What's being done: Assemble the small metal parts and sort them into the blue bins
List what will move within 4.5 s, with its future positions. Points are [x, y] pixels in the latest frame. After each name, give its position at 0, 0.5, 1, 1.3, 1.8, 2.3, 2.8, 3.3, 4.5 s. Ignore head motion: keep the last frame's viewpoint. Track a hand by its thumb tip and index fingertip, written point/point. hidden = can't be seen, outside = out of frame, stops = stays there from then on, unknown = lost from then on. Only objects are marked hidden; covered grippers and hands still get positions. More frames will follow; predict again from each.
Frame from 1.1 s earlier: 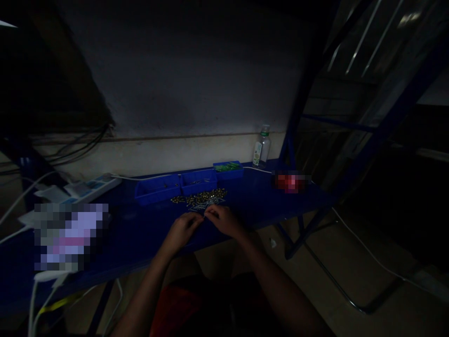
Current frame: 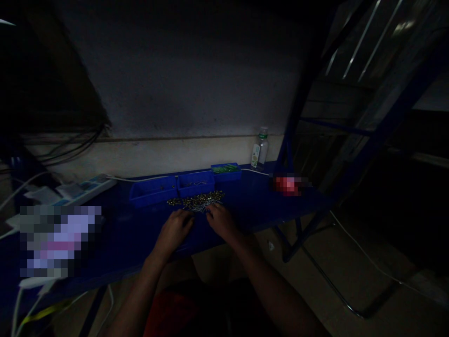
small brass metal part: [192, 214] [191, 215] [196, 219] stops
thin silver metal pins: hidden [211, 208] [207, 210] [201, 216] stops
left hand: [194, 219]/[196, 216] [193, 219]/[195, 216] [195, 223]/[199, 222] [199, 224]/[202, 224] [198, 223]/[199, 224] [196, 221]/[197, 220] [196, 221]/[197, 219] [200, 225]/[202, 225] [196, 224]/[199, 222]
right hand: [208, 213]/[206, 209] [212, 212]/[209, 211] [209, 212]/[206, 214] [204, 219]/[201, 221] [204, 221]/[196, 222] [204, 219]/[201, 219] [202, 220]/[201, 220] [202, 224]/[201, 225] [204, 217]/[204, 216]

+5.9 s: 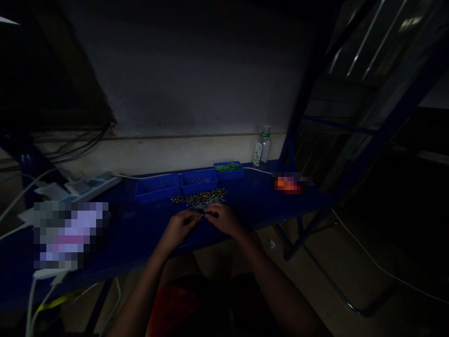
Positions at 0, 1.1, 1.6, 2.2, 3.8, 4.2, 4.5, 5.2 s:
left hand: [200, 219]/[202, 217] [201, 218]/[202, 219] [199, 217]/[199, 217] [201, 221]/[203, 223] [180, 205]/[183, 202] [179, 202]/[179, 202] [177, 201]/[176, 202] [175, 204]/[177, 202]

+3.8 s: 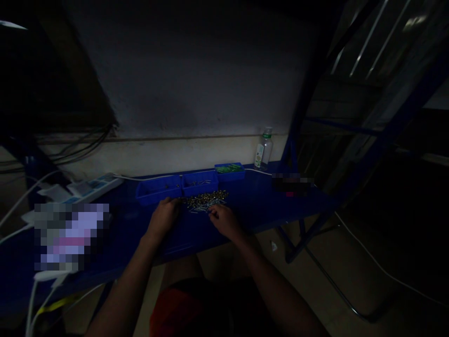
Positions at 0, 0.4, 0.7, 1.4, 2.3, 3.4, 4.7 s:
small brass metal part: hidden hidden hidden [178, 198] [198, 220] stops
left hand: [181, 206]/[184, 203] [179, 203]/[179, 203] [177, 202]/[177, 203] [176, 205]/[177, 203] [197, 223]/[197, 221] stops
right hand: [211, 214]/[208, 210] [211, 214]/[209, 212] [210, 214]/[208, 212] [210, 213]/[208, 212] [204, 217]/[205, 221] [202, 221]/[201, 225] [202, 221]/[201, 222]

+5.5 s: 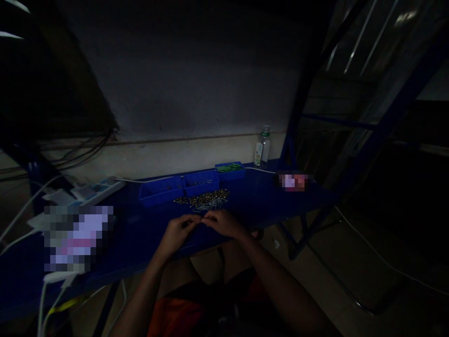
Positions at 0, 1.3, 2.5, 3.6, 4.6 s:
small brass metal part: [201, 219] [195, 211] hidden hidden hidden
small brass metal part: hidden hidden [183, 198] [207, 211] [208, 212]
left hand: [200, 221]/[202, 220] [191, 212]/[194, 211] [185, 203]/[185, 202] [207, 215]/[209, 212] [207, 215]/[209, 212]
right hand: [204, 221]/[204, 222] [205, 223]/[204, 218] [208, 219]/[205, 220] [210, 211]/[207, 211] [209, 215]/[208, 217]

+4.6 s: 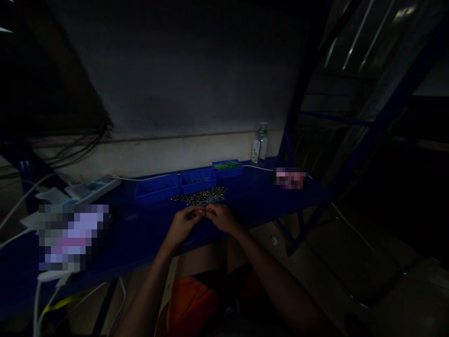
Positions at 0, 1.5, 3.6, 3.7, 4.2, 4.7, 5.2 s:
small brass metal part: hidden hidden hidden hidden [187, 201] [203, 208] [204, 210]

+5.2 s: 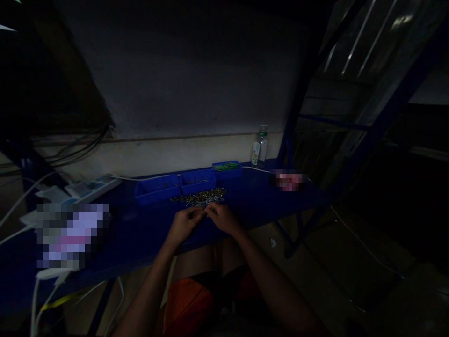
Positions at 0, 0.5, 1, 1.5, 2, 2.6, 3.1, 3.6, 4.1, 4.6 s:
small brass metal part: [203, 211] [204, 211] [202, 208] [203, 210] [203, 211] [203, 208] [203, 209] [201, 207] [162, 186] hidden
left hand: [205, 213]/[206, 212] [204, 212]/[206, 216] [202, 210]/[205, 212] [204, 211]/[204, 211] [203, 212]/[204, 212] [202, 211]/[204, 212] [203, 211]/[205, 213] [199, 209]/[200, 209] [166, 188]/[162, 184] [173, 205]/[173, 205]
right hand: [207, 210]/[206, 213] [207, 210]/[206, 212] [210, 206]/[208, 208] [205, 213]/[206, 216] [205, 209]/[206, 214] [206, 209]/[205, 210] [206, 209]/[204, 212] [208, 211]/[207, 202] [207, 211]/[204, 208] [207, 211]/[204, 210]

